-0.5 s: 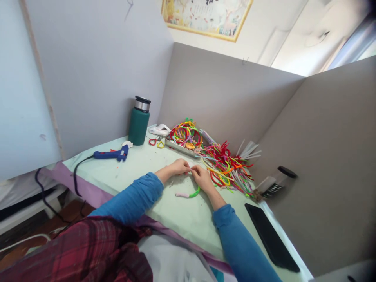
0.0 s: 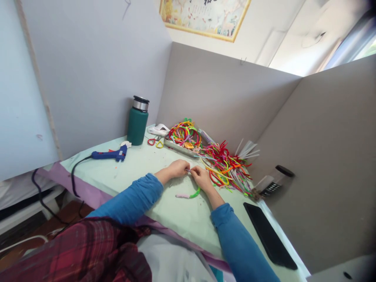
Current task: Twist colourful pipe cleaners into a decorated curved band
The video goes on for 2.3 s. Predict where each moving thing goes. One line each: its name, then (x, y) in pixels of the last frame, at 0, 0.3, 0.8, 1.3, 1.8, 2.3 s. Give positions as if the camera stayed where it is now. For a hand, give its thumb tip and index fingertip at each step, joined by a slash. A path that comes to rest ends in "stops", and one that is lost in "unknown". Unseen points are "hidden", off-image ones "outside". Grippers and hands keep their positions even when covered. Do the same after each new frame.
right hand: (192, 171)/(191, 173) (191, 172)/(191, 174) (192, 171)/(192, 173) (193, 172)/(192, 173) (193, 171)/(192, 173) (201, 166)/(198, 169)

